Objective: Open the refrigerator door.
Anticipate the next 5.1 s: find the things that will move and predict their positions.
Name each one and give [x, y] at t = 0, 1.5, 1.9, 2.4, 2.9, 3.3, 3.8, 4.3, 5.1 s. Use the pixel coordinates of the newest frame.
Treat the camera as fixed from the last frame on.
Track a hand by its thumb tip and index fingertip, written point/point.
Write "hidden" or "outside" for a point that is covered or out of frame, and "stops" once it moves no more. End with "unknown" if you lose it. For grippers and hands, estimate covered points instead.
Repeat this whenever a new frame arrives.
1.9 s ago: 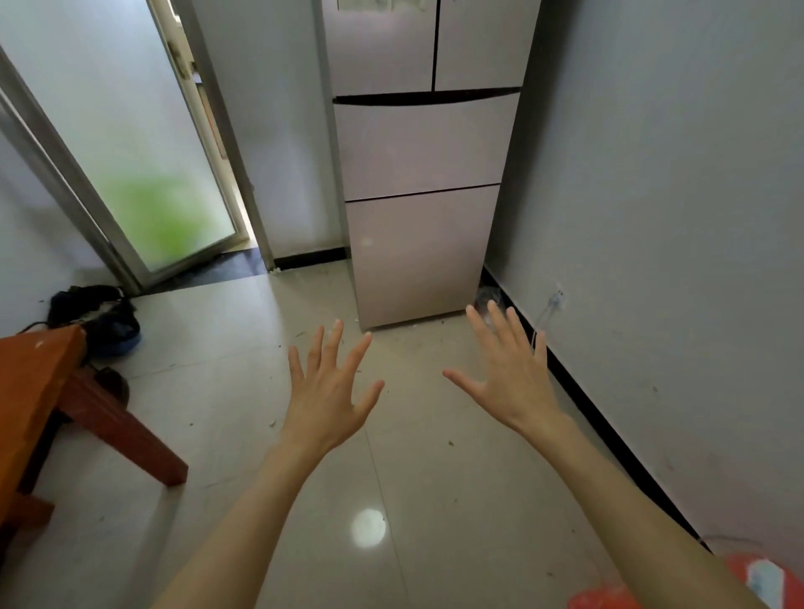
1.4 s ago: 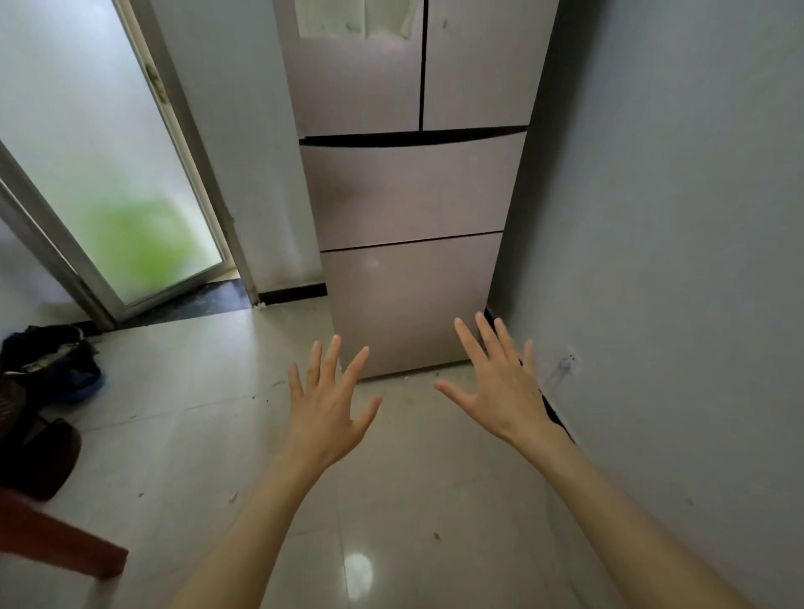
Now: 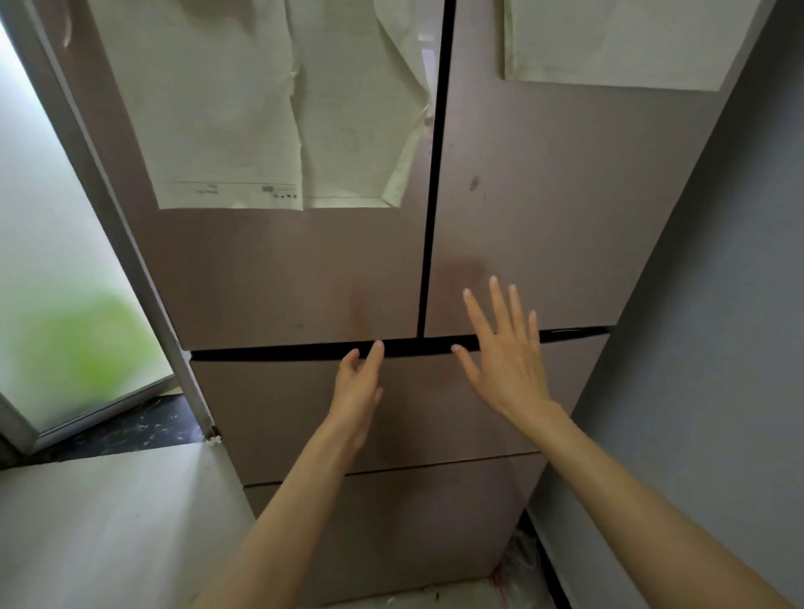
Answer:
left upper refrigerator door: [283, 176] [284, 186] [284, 184] [274, 205] [205, 222] [28, 208] [1, 189] [2, 186] [13, 179]
left hand: [382, 344]/[363, 348] [380, 323]/[387, 337] [373, 344]/[381, 357] [322, 405]/[334, 410] [125, 512]/[176, 479] outside outside outside [370, 302]/[355, 237]
right hand: [456, 345]/[470, 287] [451, 311]/[467, 250] [456, 312]/[471, 252] [406, 305]/[418, 288] [309, 407]/[331, 369] [132, 501]/[103, 446] [16, 468]/outside outside [426, 295]/[439, 224]

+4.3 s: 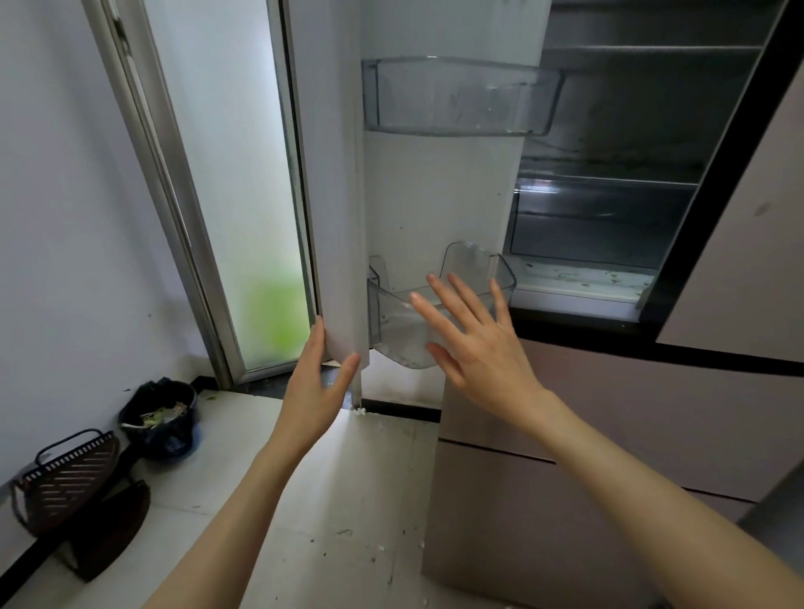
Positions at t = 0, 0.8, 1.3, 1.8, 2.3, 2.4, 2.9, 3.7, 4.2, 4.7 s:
right upper refrigerator door: [747, 251] [747, 251] outside outside outside outside outside outside outside outside
left hand: [355, 354]/[319, 311] [666, 293]/[660, 242] [701, 303]/[683, 256] [687, 342]/[730, 287] [775, 375]/[776, 312] outside outside outside outside [698, 409]/[666, 356]
right hand: [431, 340]/[417, 289] [698, 299]/[729, 241] [728, 289]/[748, 238] [750, 303]/[795, 260] outside outside outside outside outside [744, 413]/[756, 364]

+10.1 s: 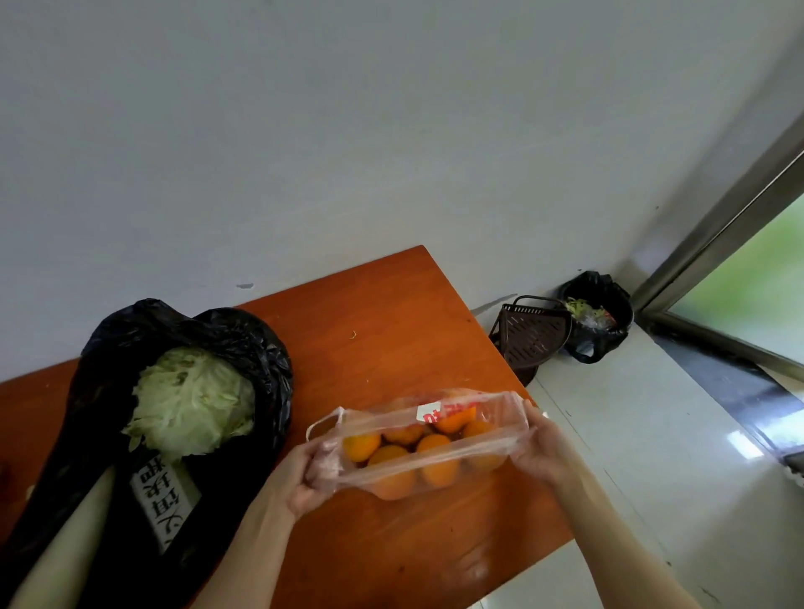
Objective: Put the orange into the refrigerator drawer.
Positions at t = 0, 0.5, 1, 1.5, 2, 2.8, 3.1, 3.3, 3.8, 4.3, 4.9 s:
clear plastic bag with red print: [425, 443] [427, 428] [419, 423] [419, 423] [419, 423] [419, 423] hidden hidden hidden hidden hidden
dark blemished orange: [403, 429] [403, 429] [400, 417] [405, 416] [400, 405] outside outside hidden hidden hidden hidden
small bright orange: [455, 416] [455, 416] [434, 399] [424, 395] [435, 384] outside hidden hidden hidden hidden hidden
left hand: [355, 436]/[347, 438] [340, 380]/[313, 377] [388, 428]/[395, 379] [414, 433]/[409, 391] [411, 421]/[406, 369] outside outside unknown
right hand: [518, 399]/[495, 401] [526, 369]/[537, 370] [441, 404]/[432, 366] [432, 406]/[408, 370] [424, 407]/[422, 351] outside unknown

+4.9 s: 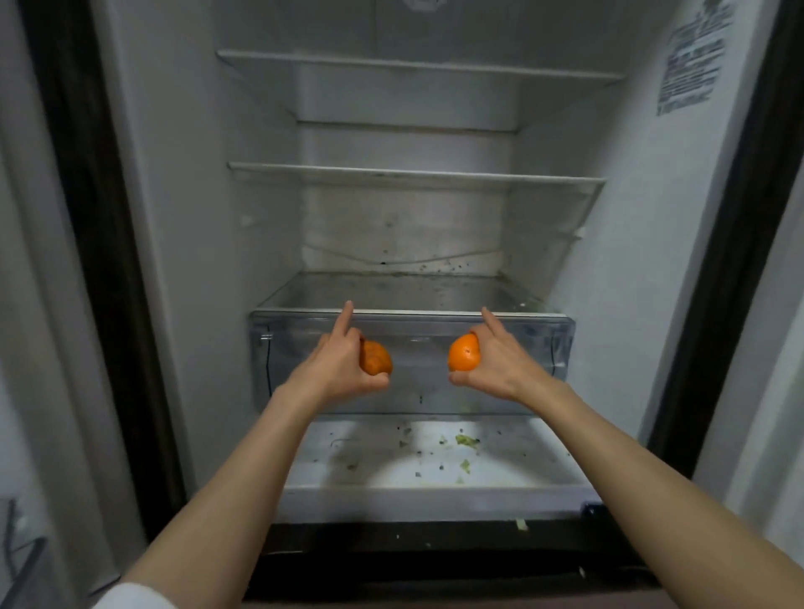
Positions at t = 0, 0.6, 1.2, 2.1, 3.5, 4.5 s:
clear plastic refrigerator drawer: [415, 364] [416, 371] [415, 405] [425, 403] [425, 403] hidden
dark blemished orange: [373, 359] [365, 359] [349, 348] [345, 341] [328, 441] hidden
small bright orange: [465, 353] [470, 363] [496, 348] [447, 329] [457, 442] hidden
left hand: [390, 379]/[367, 344] [385, 376]/[359, 334] [372, 357]/[341, 325] [367, 337]/[348, 327] [334, 484]/[337, 423] unknown
right hand: [446, 378]/[466, 326] [444, 384]/[469, 334] [460, 361]/[497, 327] [417, 331]/[448, 329] [426, 456]/[434, 383] unknown

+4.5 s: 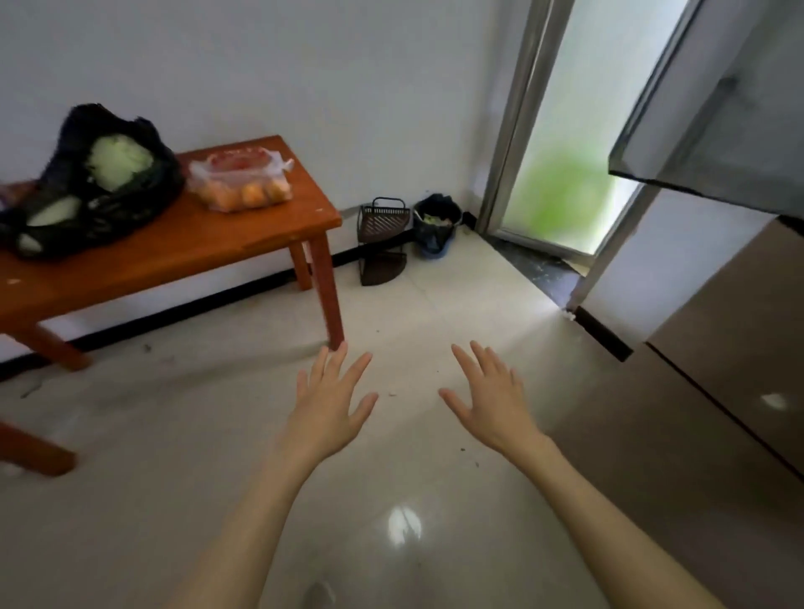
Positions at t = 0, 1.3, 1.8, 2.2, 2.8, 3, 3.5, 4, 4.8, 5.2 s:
smooth bright orange: [253, 195] [253, 195] [253, 195] [253, 195] [254, 193] [248, 177] [252, 136] [340, 193] [627, 363] outside
yellowish mottled orange: [278, 190] [278, 190] [278, 190] [278, 190] [273, 195] [272, 189] [291, 162] [394, 227] [707, 467] outside
left hand: [375, 389]/[367, 347] [217, 180]/[221, 179] [226, 156]/[237, 155] [249, 166]/[256, 167] [261, 193]/[258, 186] [254, 178]/[252, 171] [260, 142]/[258, 127] [345, 203]/[355, 182] [620, 380]/[659, 356] outside
right hand: [442, 384]/[456, 339] [257, 166]/[264, 152] [245, 146]/[242, 147] [267, 170]/[271, 177] [264, 196]/[272, 180] [257, 187]/[275, 175] [271, 157]/[296, 149] [367, 216]/[407, 211] [661, 425]/[755, 455] outside

